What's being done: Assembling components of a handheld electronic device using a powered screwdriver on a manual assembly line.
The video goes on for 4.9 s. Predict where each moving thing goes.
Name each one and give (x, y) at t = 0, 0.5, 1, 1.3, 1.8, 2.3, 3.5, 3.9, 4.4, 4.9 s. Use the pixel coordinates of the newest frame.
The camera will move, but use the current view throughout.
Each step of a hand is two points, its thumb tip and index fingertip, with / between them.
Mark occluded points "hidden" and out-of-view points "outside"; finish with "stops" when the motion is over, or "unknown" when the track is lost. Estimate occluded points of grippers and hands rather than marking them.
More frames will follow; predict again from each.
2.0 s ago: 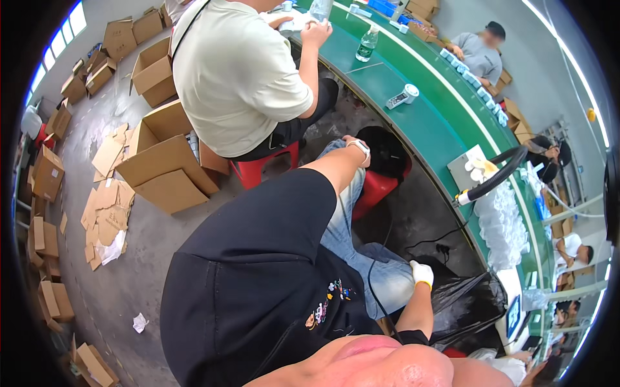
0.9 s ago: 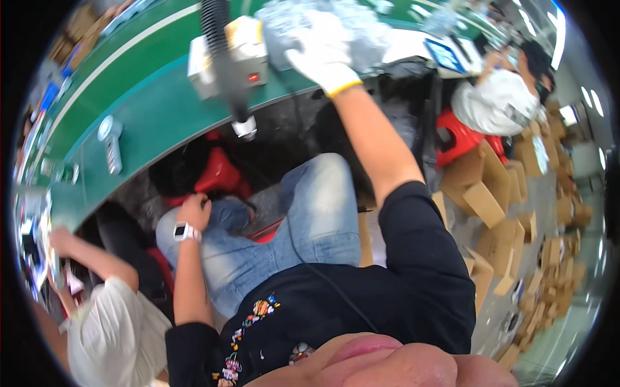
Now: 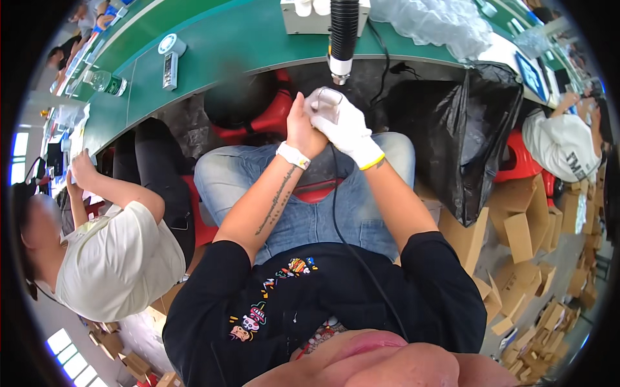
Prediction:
light blue handheld fan: (170, 60) (170, 60) (170, 60) (170, 60) (184, 40) (322, 80) (314, 150) (324, 205) outside outside
clear plastic handle cover: (321, 101) (318, 106) (314, 89) (339, 106) (343, 106) (350, 128) (339, 161) (340, 198) hidden hidden
small clear plastic bag: (325, 104) (367, 156) (466, 131) hidden hidden hidden hidden hidden hidden hidden
left hand: (301, 93)/(326, 89) (304, 88)/(319, 86) (307, 90)/(301, 76) (322, 140)/(318, 123) (192, 53)/(176, 59) (332, 82)/(334, 76) (319, 167)/(318, 149) (328, 213)/(331, 196) (249, 1)/outside (266, 52)/(272, 48)
right hand: (312, 117)/(322, 92) (372, 145)/(369, 136) (441, 147)/(446, 140) (330, 114)/(329, 97) (338, 121)/(342, 95) (343, 148)/(354, 115) (337, 175)/(323, 147) (333, 211)/(331, 191) (399, 3)/outside (415, 50)/(420, 45)

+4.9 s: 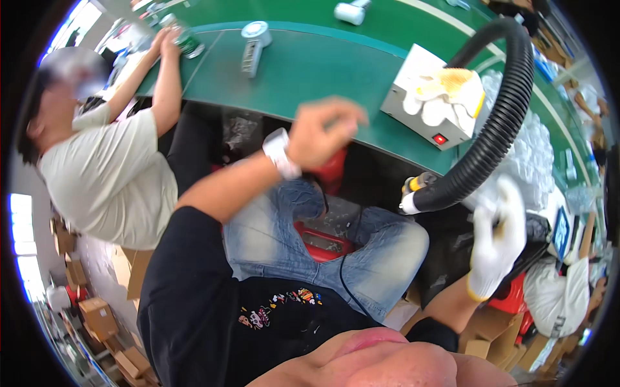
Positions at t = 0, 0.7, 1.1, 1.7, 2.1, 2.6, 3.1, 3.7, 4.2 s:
light blue handheld fan: (254, 46) (254, 46) (254, 46) (254, 46) (258, 36) (380, 178) (376, 214) (343, 264) (343, 242)
clear plastic handle cover: hidden (377, 197) (379, 211) (394, 182) (384, 197) (376, 224) (368, 230) (355, 269) (355, 250)
small clear plastic bag: (487, 193) (366, 223) (490, 251) hidden hidden hidden hidden hidden hidden
left hand: (353, 125)/(360, 122) (385, 186)/(389, 178) (389, 193)/(393, 183) (332, 209)/(336, 192) (264, 53)/(248, 50) (389, 199)/(391, 180) (369, 187)/(379, 167) (336, 274)/(352, 255) (331, 250)/(348, 222)
right hand: (481, 210)/(488, 210) (373, 222)/(386, 203) (492, 270)/(485, 253) (377, 193)/(381, 175) (367, 211)/(387, 187) (361, 233)/(388, 206) (397, 220)/(401, 198) (340, 279)/(340, 258) (342, 265)/(352, 237)

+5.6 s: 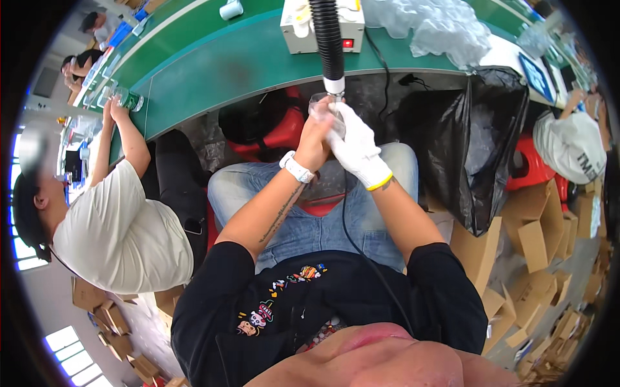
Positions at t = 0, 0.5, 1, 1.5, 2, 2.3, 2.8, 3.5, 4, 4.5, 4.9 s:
clear plastic handle cover: (323, 108) (335, 120) (322, 139) (330, 129) (337, 119) (382, 122) (368, 134) (385, 125) stops
small clear plastic bag: (327, 118) (458, 106) (477, 147) hidden hidden hidden hidden hidden hidden hidden hidden
left hand: (316, 107)/(329, 94) (331, 117)/(345, 113) (319, 133)/(328, 131) (335, 135)/(343, 135) (249, 86)/(236, 72) (253, 78)/(236, 68) (292, 151)/(289, 143) (295, 178)/(295, 174) (294, 177)/(295, 176) (293, 179)/(290, 180) (295, 178)/(295, 176)
right hand: (324, 130)/(335, 104) (445, 126)/(455, 117) (460, 155)/(482, 153) (343, 157)/(334, 134) (330, 132)/(332, 114) (379, 133)/(379, 123) (374, 144)/(370, 134) (385, 136)/(386, 123) stops

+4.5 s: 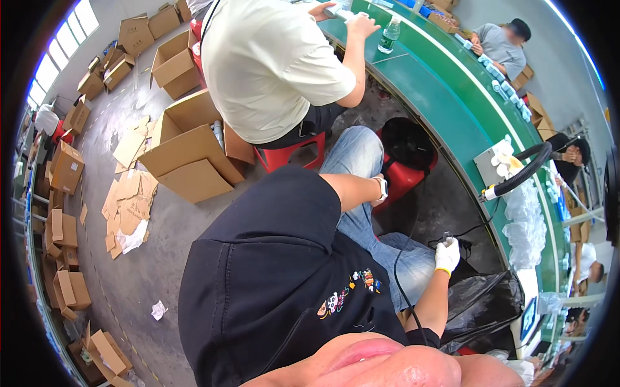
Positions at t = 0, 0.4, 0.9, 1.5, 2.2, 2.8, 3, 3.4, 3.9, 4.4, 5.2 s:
clear plastic handle cover: (447, 239) (449, 240) (446, 246) (440, 240) (446, 247) (449, 251) (449, 251) (451, 252) (447, 253) (450, 252) (449, 246)
left hand: (371, 199)/(370, 197) (374, 200)/(373, 200) (373, 205)/(371, 203) (375, 161)/(373, 148) (378, 162)/(374, 153) (392, 160)/(391, 149) (393, 161)/(393, 147) (393, 159)/(392, 149) (390, 161)/(391, 150) (390, 161)/(390, 150) (385, 162)/(387, 152)
right hand: (442, 245)/(448, 242) (444, 246)/(450, 242) (442, 249)/(448, 244) (438, 249)/(439, 246) (439, 253)/(445, 251) (444, 258)/(450, 253) (445, 257)/(450, 252) (445, 258)/(451, 252) (445, 256)/(450, 251) (445, 258)/(452, 252) (445, 251)/(449, 245)

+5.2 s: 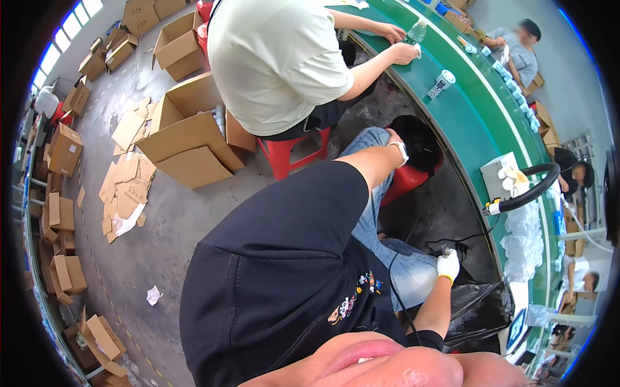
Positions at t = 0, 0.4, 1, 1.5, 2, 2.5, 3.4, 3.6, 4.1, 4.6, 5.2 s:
light blue handheld fan: (441, 84) (441, 84) (441, 84) (452, 123) (453, 210) (444, 185) (440, 189) (434, 192) (399, 225) (415, 227) (480, 115)
clear plastic handle cover: (447, 253) (441, 241) (444, 250) (456, 222) (430, 238) (428, 204) (436, 202) hidden hidden hidden hidden
left hand: (394, 162)/(396, 152) (449, 224)/(443, 234) (470, 107)/(463, 97) (450, 139)/(449, 131) (458, 207)/(460, 213) (445, 190)/(447, 185) (446, 178)/(450, 165) (444, 177)/(442, 172) (406, 228)/(412, 227) (427, 230)/(435, 226) (478, 115)/(475, 99)
right hand: (442, 257)/(447, 252) (434, 247)/(440, 243) (439, 254)/(445, 251) (440, 215)/(447, 208) (423, 240)/(433, 238) (418, 213)/(433, 206) (446, 216)/(434, 199) (437, 218)/(441, 202) (386, 223)/(390, 214) (396, 221)/(400, 215) (391, 210)/(396, 203)

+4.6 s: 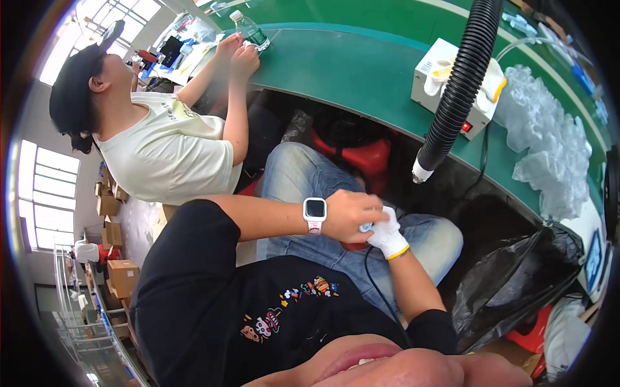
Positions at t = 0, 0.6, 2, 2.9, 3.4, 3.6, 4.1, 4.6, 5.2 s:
light blue handheld fan: (367, 226) (369, 34) (405, 16) stops
left hand: (373, 229)/(379, 220) (368, 37)/(355, 23) (368, 68)/(353, 49) (364, 67)/(350, 44) (366, 64)/(356, 44) (363, 66)/(353, 46) (371, 68)/(360, 51) (378, 67)/(366, 50) (376, 68)/(360, 48)
right hand: (353, 226)/(356, 216) (357, 209)/(365, 195) (409, 197)/(413, 189) (411, 206)/(415, 204) (411, 209)/(415, 206) (411, 207)/(415, 205) (416, 205)/(419, 204) stops

